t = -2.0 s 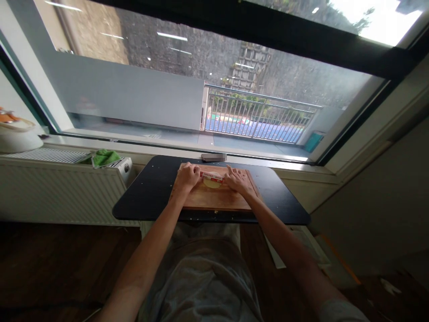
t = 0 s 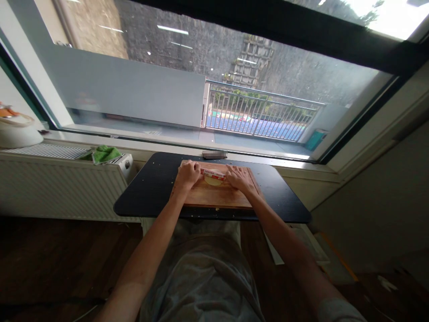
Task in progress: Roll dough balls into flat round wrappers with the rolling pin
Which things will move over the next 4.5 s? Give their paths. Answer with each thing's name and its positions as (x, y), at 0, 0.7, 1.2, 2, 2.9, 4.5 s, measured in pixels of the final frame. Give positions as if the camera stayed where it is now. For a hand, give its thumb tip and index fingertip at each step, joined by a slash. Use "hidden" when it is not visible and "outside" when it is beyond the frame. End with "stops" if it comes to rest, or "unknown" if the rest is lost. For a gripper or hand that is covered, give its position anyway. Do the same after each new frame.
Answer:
left hand: (196, 163)/(196, 168) (197, 163)/(197, 168) (199, 166)/(197, 169) (197, 167)/(195, 169) (198, 174)/(197, 170) (200, 172)/(192, 167)

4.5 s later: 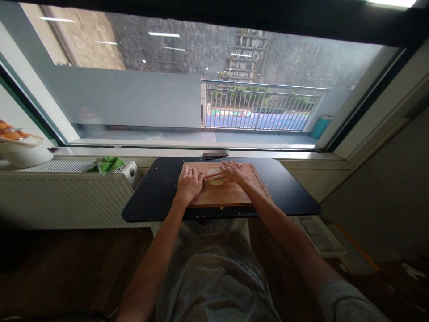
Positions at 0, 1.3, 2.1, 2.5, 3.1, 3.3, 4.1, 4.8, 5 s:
wooden rolling pin with red label: (214, 176) (214, 178) (209, 175) (212, 175) (212, 170) (212, 170) (226, 159) stops
left hand: (201, 172)/(194, 168) (204, 178)/(196, 174) (194, 165)/(194, 165) (191, 159)/(191, 157) (191, 160)/(192, 161) (191, 160)/(192, 161) (210, 169)/(210, 169) (217, 172)/(213, 172) (215, 171)/(214, 170)
right hand: (223, 170)/(219, 166) (217, 168)/(214, 165) (218, 176)/(215, 169) (220, 169)/(220, 166) (219, 167)/(218, 166) (215, 170)/(215, 170) (225, 162)/(224, 154) stops

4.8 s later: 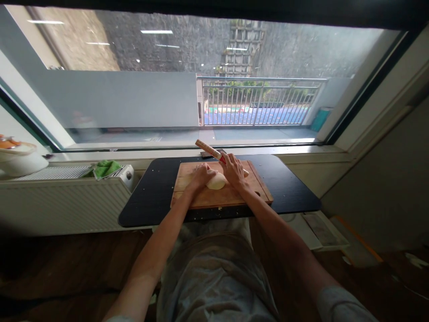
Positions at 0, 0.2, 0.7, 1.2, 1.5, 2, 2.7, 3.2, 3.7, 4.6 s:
wooden rolling pin with red label: (222, 158) (223, 159) (224, 159) (223, 160) (223, 164) (223, 166) (223, 168) stops
left hand: (215, 171)/(210, 172) (213, 170)/(212, 170) (204, 165)/(204, 168) (217, 174)/(216, 173) (217, 173)/(215, 173) (219, 171)/(215, 173) (219, 171)/(216, 173) (214, 171)/(216, 173) (214, 173)/(219, 173) (216, 175)/(220, 176)
right hand: (221, 161)/(220, 152) (221, 161)/(220, 153) (222, 162)/(221, 154) (222, 163)/(220, 156) (220, 165)/(220, 162) (219, 169)/(221, 164) (220, 169)/(220, 165) (220, 169)/(220, 165) (219, 170)/(219, 166) (220, 167)/(222, 165)

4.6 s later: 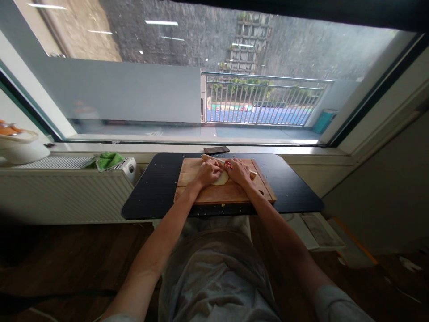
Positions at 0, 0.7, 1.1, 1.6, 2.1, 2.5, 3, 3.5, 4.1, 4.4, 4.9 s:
left hand: (219, 172)/(223, 173) (215, 167)/(219, 170) (216, 169)/(220, 172) (217, 169)/(221, 170) (220, 171)/(221, 170) (220, 171)/(221, 172) (220, 172)/(220, 172) (220, 171)/(219, 173) (213, 170)/(218, 168) (213, 170)/(219, 164) (215, 165)/(217, 162)

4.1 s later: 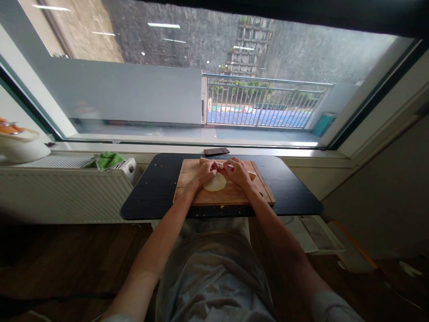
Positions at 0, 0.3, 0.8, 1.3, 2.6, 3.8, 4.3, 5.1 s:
left hand: (213, 171)/(218, 169) (213, 171)/(219, 166) (215, 166)/(217, 164) (219, 164)/(219, 164) (221, 165)/(220, 167) (217, 164)/(218, 165) (217, 164)/(218, 167) (202, 157)/(205, 157)

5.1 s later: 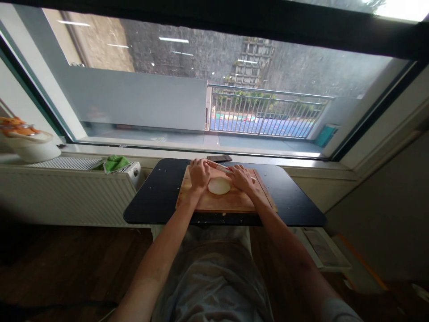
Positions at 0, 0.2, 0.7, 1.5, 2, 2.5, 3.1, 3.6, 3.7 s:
wooden rolling pin with red label: (227, 170) (223, 172) (223, 176) (222, 176) (223, 178) (223, 182) (223, 177) stops
left hand: (205, 164)/(208, 164) (200, 162)/(201, 161) (202, 166)/(205, 166) (203, 168)/(206, 169) (206, 175)/(208, 177) (212, 174)/(210, 177) (213, 168)/(211, 166) (212, 170)/(209, 174) (215, 172)/(211, 174)
right hand: (228, 173)/(227, 169) (224, 175)/(222, 170) (222, 169)/(220, 167) (223, 171)/(221, 163) (225, 174)/(225, 176) (236, 183)/(231, 178) (234, 170)/(231, 169) (225, 174)/(222, 172) (226, 173)/(223, 170)

